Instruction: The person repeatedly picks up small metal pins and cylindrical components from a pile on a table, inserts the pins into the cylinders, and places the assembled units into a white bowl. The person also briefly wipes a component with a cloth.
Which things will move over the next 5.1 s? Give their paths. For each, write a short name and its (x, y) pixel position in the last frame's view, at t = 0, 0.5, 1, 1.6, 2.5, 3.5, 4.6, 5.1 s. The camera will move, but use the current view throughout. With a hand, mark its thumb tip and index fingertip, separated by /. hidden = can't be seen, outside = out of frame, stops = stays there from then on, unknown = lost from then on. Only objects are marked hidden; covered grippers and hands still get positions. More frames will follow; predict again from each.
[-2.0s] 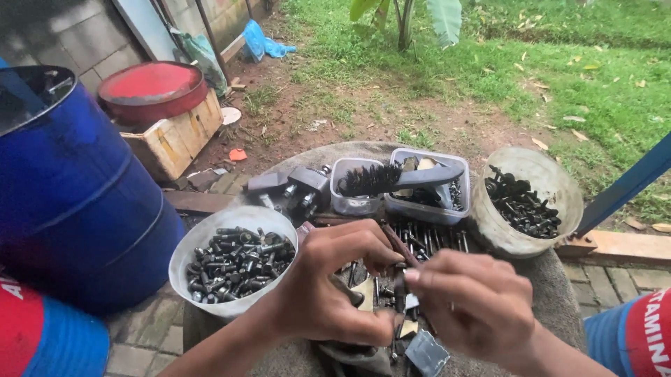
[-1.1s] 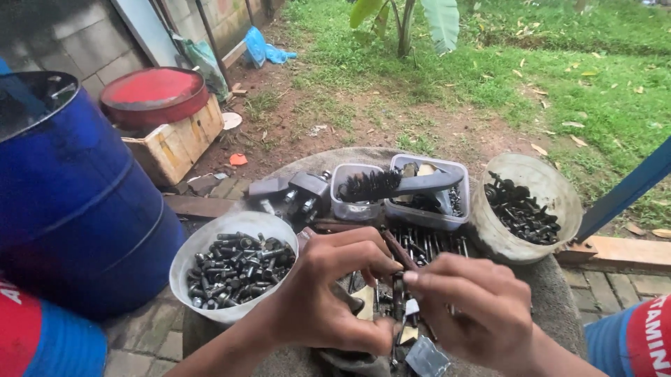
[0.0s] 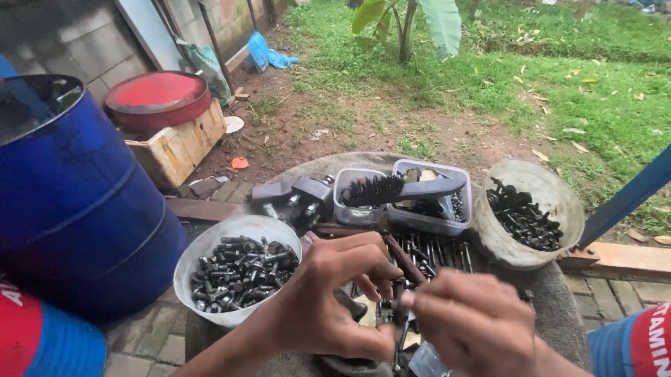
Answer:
dark metal bolt: (398, 303) (398, 300) (398, 304) (396, 288) (405, 292) (400, 310) (404, 320) (401, 318)
small gray piece of sandpaper: (402, 303) (401, 289) (400, 289) (409, 286) (428, 269) (403, 298) (405, 312) (402, 322)
left hand: (388, 324)/(395, 282) (387, 324)/(396, 283) (388, 332)/(390, 292) (384, 309)/(387, 271) (396, 316)/(406, 269) (386, 331)/(392, 294) (395, 335)/(403, 296) (390, 336)/(396, 296)
right hand: (419, 302)/(405, 301) (422, 289)/(405, 288) (424, 287)/(405, 282) (417, 285)/(402, 286) (431, 278)/(432, 245) (417, 297)/(411, 293) (421, 309)/(422, 306) (413, 329)/(409, 325)

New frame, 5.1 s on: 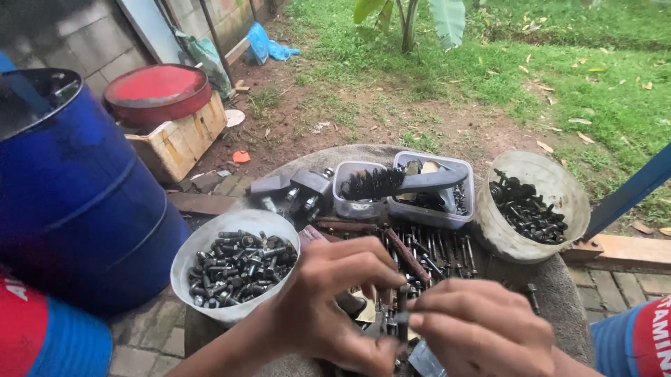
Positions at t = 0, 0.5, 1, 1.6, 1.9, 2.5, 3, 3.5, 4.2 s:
small gray piece of sandpaper: (404, 317) (406, 310) (408, 298) (400, 319) (404, 299) (401, 310) (401, 320) (404, 324) (407, 320)
left hand: (391, 332)/(398, 291) (405, 339)/(399, 289) (395, 336)/(398, 291) (385, 330)/(393, 285) (391, 328)/(393, 284) (388, 327)/(393, 284) (385, 330)/(394, 282) (391, 331)/(400, 283) (400, 338)/(400, 287)
right hand: (415, 325)/(411, 320) (421, 309)/(418, 309) (429, 300)/(421, 295) (414, 321)/(412, 321) (420, 297)/(416, 296) (417, 306)/(416, 311) (416, 324)/(417, 320) (419, 321)/(417, 323) (419, 312)/(423, 320)

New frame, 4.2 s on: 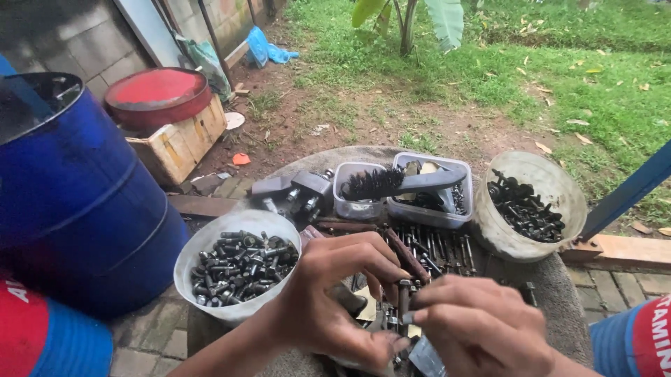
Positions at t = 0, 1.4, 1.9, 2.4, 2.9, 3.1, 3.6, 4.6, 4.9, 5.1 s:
dark metal bolt: (404, 307) (409, 307) (409, 304) (405, 305) (406, 285) (409, 287) (405, 288) (413, 303) stops
small gray piece of sandpaper: (409, 317) (418, 325) (417, 319) (415, 295) (411, 287) (411, 285) (409, 289) (417, 311) (419, 284) (415, 290)
left hand: (402, 334)/(402, 284) (409, 336)/(410, 281) (403, 331)/(407, 280) (396, 330)/(401, 286) (396, 304)/(389, 269) (406, 310)/(403, 267) (397, 311)/(397, 261) (413, 330)/(408, 274) (420, 331)/(412, 276) (414, 329)/(407, 277)
right hand: (421, 309)/(425, 317) (429, 320)/(432, 320) (422, 311)/(424, 317) (417, 296)/(423, 294) (402, 296)/(414, 303) (411, 296)/(420, 314) (419, 298)/(417, 289) (424, 307)/(426, 305) (432, 294)/(437, 282) (429, 296)/(431, 289)

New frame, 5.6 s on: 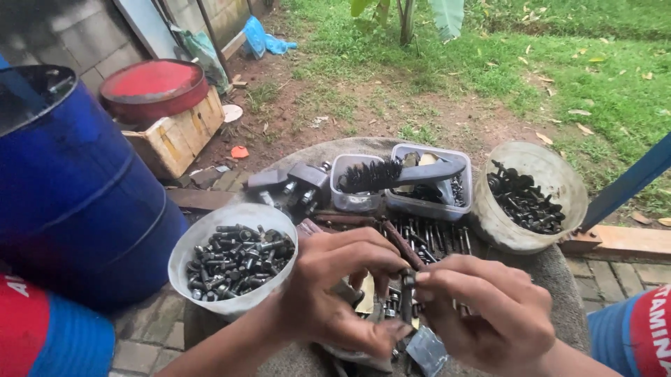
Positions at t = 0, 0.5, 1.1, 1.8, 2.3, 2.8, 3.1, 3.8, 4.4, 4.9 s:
dark metal bolt: (407, 296) (402, 293) (407, 295) (406, 292) (399, 282) (405, 293) (405, 288) (406, 292) (410, 293) (417, 294)
small gray piece of sandpaper: (411, 281) (404, 291) (410, 281) (409, 277) (403, 297) (409, 285) (409, 276) (410, 278) (417, 298) (421, 281)
left hand: (407, 324)/(403, 270) (402, 320)/(396, 268) (409, 319)/(401, 270) (403, 318)/(399, 269) (396, 306)/(395, 257) (405, 318)/(400, 270) (407, 315)/(400, 267) (405, 316)/(401, 271) (412, 327)/(413, 266) (417, 329)/(417, 263)
right hand: (426, 287)/(428, 279) (416, 297)/(416, 294) (424, 289)/(426, 278) (418, 280)/(421, 273) (418, 297)/(416, 292) (417, 292)/(418, 288) (423, 285)/(422, 276) (422, 284)/(421, 277) (424, 296)/(425, 300) (433, 280)/(434, 281)

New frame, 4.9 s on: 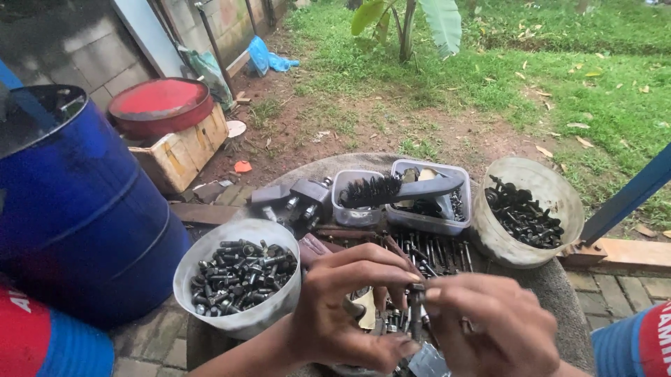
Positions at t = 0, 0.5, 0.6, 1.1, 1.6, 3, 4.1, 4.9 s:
small gray piece of sandpaper: (420, 297) (417, 294) (413, 315) (414, 299) (414, 288) (412, 300) stops
left hand: (416, 345)/(415, 280) (415, 337)/(413, 279) (411, 337)/(407, 277) (411, 339)/(406, 284) (414, 337)/(406, 279) (403, 331)/(407, 281) (404, 327)/(411, 280) (407, 333)/(408, 283)
right hand: (431, 296)/(433, 297) (425, 296)/(431, 295) (425, 316)/(422, 314) (424, 300)/(421, 307) (427, 295)/(427, 289) (419, 308)/(418, 305) (420, 302)/(417, 306) (423, 309)/(420, 308)

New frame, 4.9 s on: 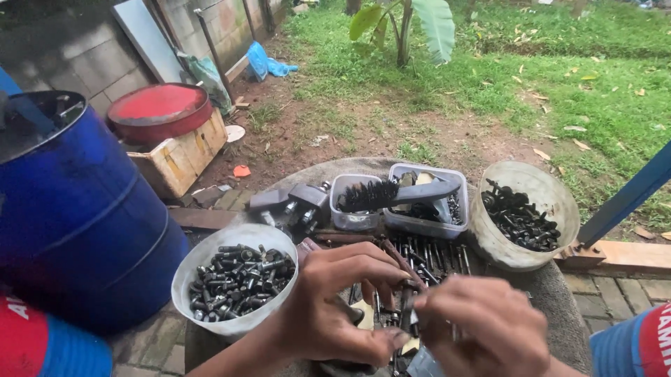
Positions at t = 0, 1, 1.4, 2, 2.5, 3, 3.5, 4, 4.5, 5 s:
small gray piece of sandpaper: (412, 304) (414, 292) (411, 295) (410, 308) (417, 295) (418, 300) (415, 311) (416, 320) (416, 304) (413, 298)
left hand: (406, 334)/(406, 284) (409, 333)/(409, 281) (408, 334)/(404, 284) (409, 337)/(402, 286) (411, 335)/(413, 275) (414, 338)/(415, 277) (411, 338)/(412, 279) (416, 338)/(416, 278) (416, 339)/(411, 285) (415, 344)/(406, 285)
right hand: (422, 310)/(419, 310) (424, 295)/(425, 295) (416, 299)/(418, 295) (418, 308)/(418, 306) (425, 300)/(427, 302) (429, 304)/(427, 303) (423, 315)/(423, 313) (414, 328)/(424, 320) (434, 310)/(427, 309) (421, 303)/(426, 300)

